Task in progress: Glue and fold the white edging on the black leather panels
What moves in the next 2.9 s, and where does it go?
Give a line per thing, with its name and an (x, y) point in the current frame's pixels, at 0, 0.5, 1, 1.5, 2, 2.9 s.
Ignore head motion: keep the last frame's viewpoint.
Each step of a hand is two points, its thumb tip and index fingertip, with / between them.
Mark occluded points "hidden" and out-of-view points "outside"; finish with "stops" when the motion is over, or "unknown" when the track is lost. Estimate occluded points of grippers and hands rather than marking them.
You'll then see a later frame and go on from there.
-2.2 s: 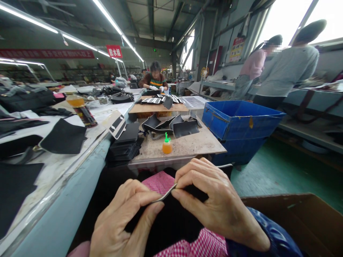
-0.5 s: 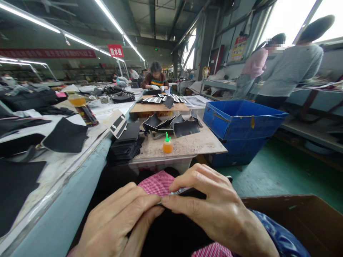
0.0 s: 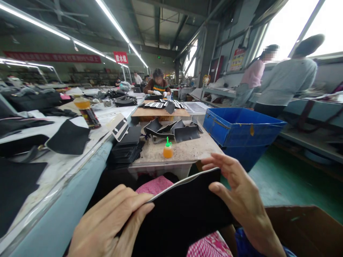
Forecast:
black leather panel with white edging: (174, 214) (182, 221) (185, 221) (186, 218) (187, 216) (188, 222)
right hand: (207, 180)/(211, 157) (212, 187)/(202, 189) (216, 185)/(206, 189) (213, 204)/(201, 203) (212, 195)/(199, 196) (203, 199)/(187, 200)

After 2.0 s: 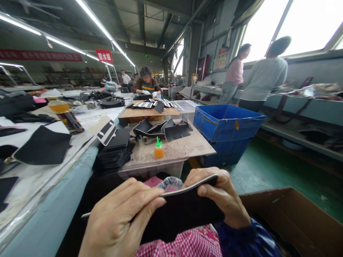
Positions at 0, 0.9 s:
left hand: (164, 198)/(165, 199) (180, 188)/(171, 208)
right hand: (194, 191)/(185, 193) (186, 195)/(174, 198)

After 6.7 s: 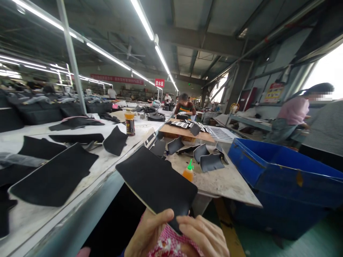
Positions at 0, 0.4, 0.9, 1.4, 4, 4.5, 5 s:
black leather panel with white edging: (156, 184) (193, 223) outside outside hidden hidden outside
right hand: (185, 239)/(181, 227) (200, 200)/(192, 186) (200, 248)/(197, 230) outside/(203, 245) unknown

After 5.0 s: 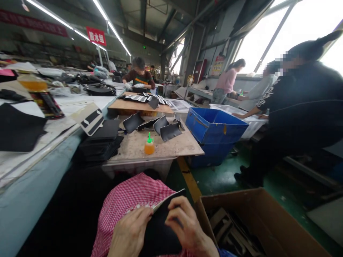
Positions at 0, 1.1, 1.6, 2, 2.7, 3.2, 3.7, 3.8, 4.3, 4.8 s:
black leather panel with white edging: (161, 228) (163, 223) (163, 218) (168, 227) (171, 225) (171, 222) (157, 228) (157, 229) (150, 222) (151, 229)
right hand: (168, 216)/(169, 218) (162, 215)/(164, 214) (162, 228)/(167, 216) (170, 227)/(172, 214) (174, 196)/(177, 196) (173, 186)/(179, 190) (172, 187)/(179, 191) (171, 189)/(178, 193) (165, 187)/(168, 193) (163, 193)/(169, 198)

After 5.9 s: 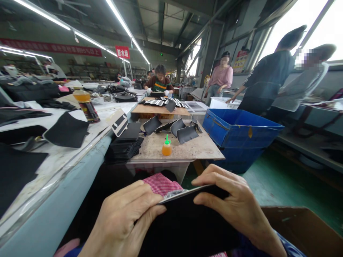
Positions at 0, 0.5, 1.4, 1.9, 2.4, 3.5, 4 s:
black leather panel with white edging: (182, 225) (183, 227) (181, 210) (178, 211) (182, 211) (174, 190) (165, 187)
left hand: (161, 200)/(165, 207) (179, 201)/(177, 205) (178, 189)/(173, 199) (180, 186)/(169, 197) (183, 184)/(172, 194) (140, 198)/(134, 207) (122, 191)/(114, 207)
right hand: (190, 196)/(192, 186) (188, 199)/(192, 194) (188, 185)/(190, 187) (180, 185)/(182, 187) (189, 174)/(189, 184) unknown

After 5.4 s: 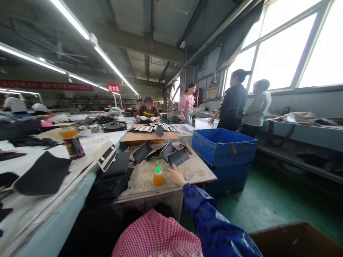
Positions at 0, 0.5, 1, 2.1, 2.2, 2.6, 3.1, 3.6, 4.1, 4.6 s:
black leather panel with white edging: (178, 157) (181, 157) (190, 181) outside outside outside outside outside outside outside
right hand: (168, 175)/(169, 169) (179, 166)/(180, 163) (190, 161)/(186, 159) (178, 242)/(169, 227) (178, 245)/(168, 230) (178, 243)/(169, 236) (167, 254)/outside (194, 228)/(185, 212) (195, 249)/(186, 239) (195, 255)/(187, 242)

